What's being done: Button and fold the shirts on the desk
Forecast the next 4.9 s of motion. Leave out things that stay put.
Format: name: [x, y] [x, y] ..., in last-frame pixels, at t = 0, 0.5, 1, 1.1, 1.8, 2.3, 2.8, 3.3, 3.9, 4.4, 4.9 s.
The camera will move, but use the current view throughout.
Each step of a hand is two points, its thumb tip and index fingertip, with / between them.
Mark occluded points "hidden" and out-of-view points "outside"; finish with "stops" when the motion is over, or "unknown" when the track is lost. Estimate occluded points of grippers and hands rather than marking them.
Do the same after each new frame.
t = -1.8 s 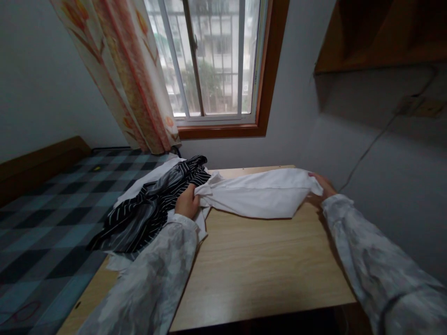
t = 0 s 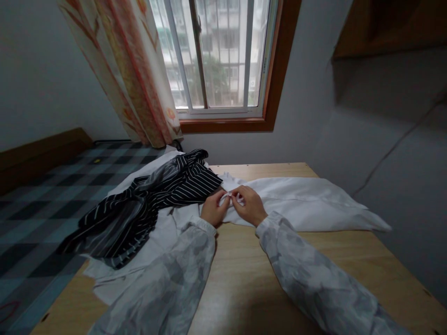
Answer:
left hand: [230, 197]/[232, 198] [231, 197]/[232, 200] [231, 197]/[233, 199] [231, 197]/[233, 199] [231, 196]/[232, 198] [227, 193]/[228, 198] [223, 195]/[224, 197] [238, 203]/[236, 201] [246, 205]/[243, 204] [243, 206]/[245, 205] [245, 207]/[247, 207]
right hand: [232, 197]/[232, 197] [233, 197]/[232, 198] [234, 193]/[235, 196] [234, 194]/[235, 196] [234, 192]/[237, 193] [237, 186]/[238, 189] [252, 201]/[251, 200] [249, 196]/[251, 199] [244, 200]/[245, 203] [245, 199]/[245, 202] [247, 200]/[248, 203]

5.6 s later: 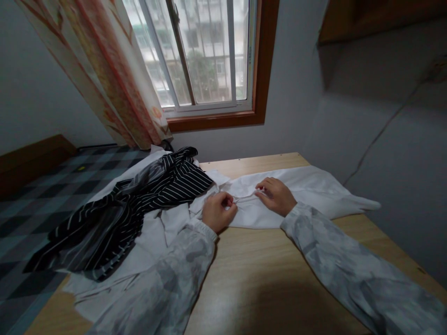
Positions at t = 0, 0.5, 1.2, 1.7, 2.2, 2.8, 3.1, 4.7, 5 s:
white shirt: [297, 192] [300, 191] [308, 191] [306, 190] [304, 190] [304, 190] [303, 190] [268, 201] [279, 208]
left hand: [233, 205]/[233, 204] [234, 206]/[232, 206] [263, 196]/[266, 196] [264, 189]/[261, 190] [266, 191]/[263, 193] stops
right hand: [257, 193]/[256, 191] [261, 192]/[264, 195] [269, 193]/[274, 197] [263, 195]/[265, 192] [265, 191]/[265, 196] [266, 193]/[265, 198] [268, 195]/[265, 199] [297, 192]/[296, 185] [296, 187]/[296, 185]

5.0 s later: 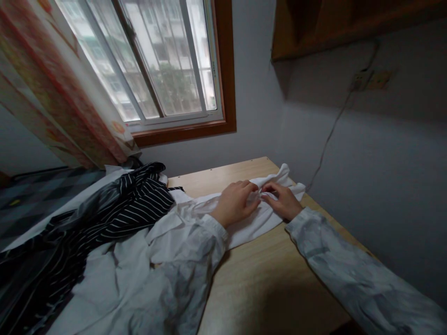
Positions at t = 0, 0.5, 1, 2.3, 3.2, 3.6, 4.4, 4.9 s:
white shirt: [248, 220] [254, 218] [253, 222] [254, 221] [254, 213] [253, 214] [231, 216] [241, 236]
left hand: [259, 201]/[258, 193] [256, 198]/[259, 198] [269, 204]/[268, 204] [261, 197]/[261, 201] [249, 183]/[249, 189] [243, 213]/[238, 202] [166, 207]/[171, 205] [205, 218]/[200, 203]
right hand: [262, 196]/[263, 193] [275, 203]/[275, 202] [269, 201]/[268, 202] [275, 199]/[270, 206] [274, 207]/[274, 201] [283, 201]/[284, 197] [252, 203]/[250, 199] [220, 202]/[219, 197]

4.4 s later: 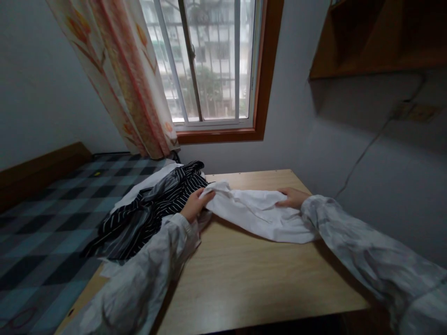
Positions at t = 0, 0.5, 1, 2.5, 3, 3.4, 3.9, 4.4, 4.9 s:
white shirt: [258, 212] [263, 230] [257, 230] [265, 216] [257, 218] [251, 221] [253, 226] [238, 231] [244, 214]
left hand: [216, 195]/[216, 194] [238, 209]/[233, 198] [232, 202]/[225, 204] [213, 181]/[215, 182] [213, 193]/[204, 189] unknown
right hand: [276, 205]/[274, 202] [248, 200]/[247, 195] [237, 201]/[237, 200] [288, 187]/[287, 185] [285, 189]/[289, 192] [255, 193]/[256, 189] [255, 191]/[249, 185] [264, 204]/[255, 197] [274, 195]/[270, 193]

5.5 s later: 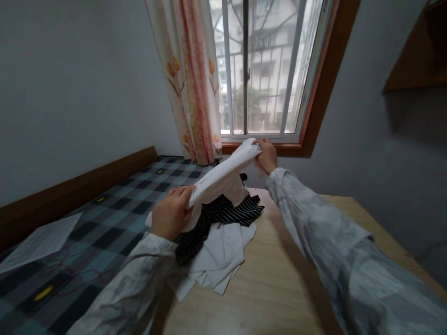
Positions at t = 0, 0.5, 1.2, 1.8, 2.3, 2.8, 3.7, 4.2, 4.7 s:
white shirt: [222, 179] [196, 206] [198, 208] [199, 217] [199, 217] [199, 217] [199, 217] [199, 217] [200, 212]
left hand: [189, 205]/[196, 189] [194, 225]/[190, 207] [214, 232]/[212, 217] [288, 237]/[285, 220] [286, 238]/[280, 219] [288, 240]/[281, 220] [289, 241]/[281, 220] [251, 208]/[244, 196] [189, 213]/[181, 209]
right hand: [256, 151]/[252, 145] [218, 185]/[215, 181] [225, 203]/[224, 192] [318, 239]/[315, 223] [305, 236]/[304, 221] [298, 235]/[302, 219] [298, 235]/[302, 219] [273, 223]/[271, 213] [217, 200]/[226, 204]

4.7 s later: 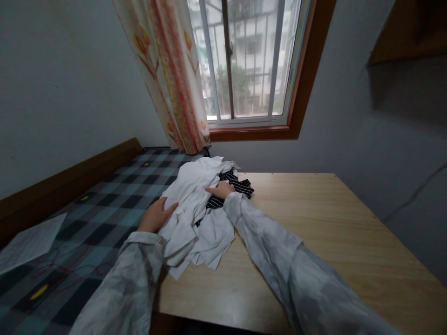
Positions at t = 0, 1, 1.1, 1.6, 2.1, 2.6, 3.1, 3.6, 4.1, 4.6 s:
white shirt: [211, 237] [286, 226] [289, 229] [283, 235] [287, 246] [286, 242] [287, 238] stops
left hand: [176, 203]/[169, 200] [261, 219]/[255, 225] [265, 221]/[257, 226] [269, 209]/[265, 206] [275, 204]/[270, 202] [280, 201]/[276, 203] [271, 198]/[269, 199] [270, 191]/[269, 188] [275, 192]/[269, 192] [272, 190]/[268, 195]

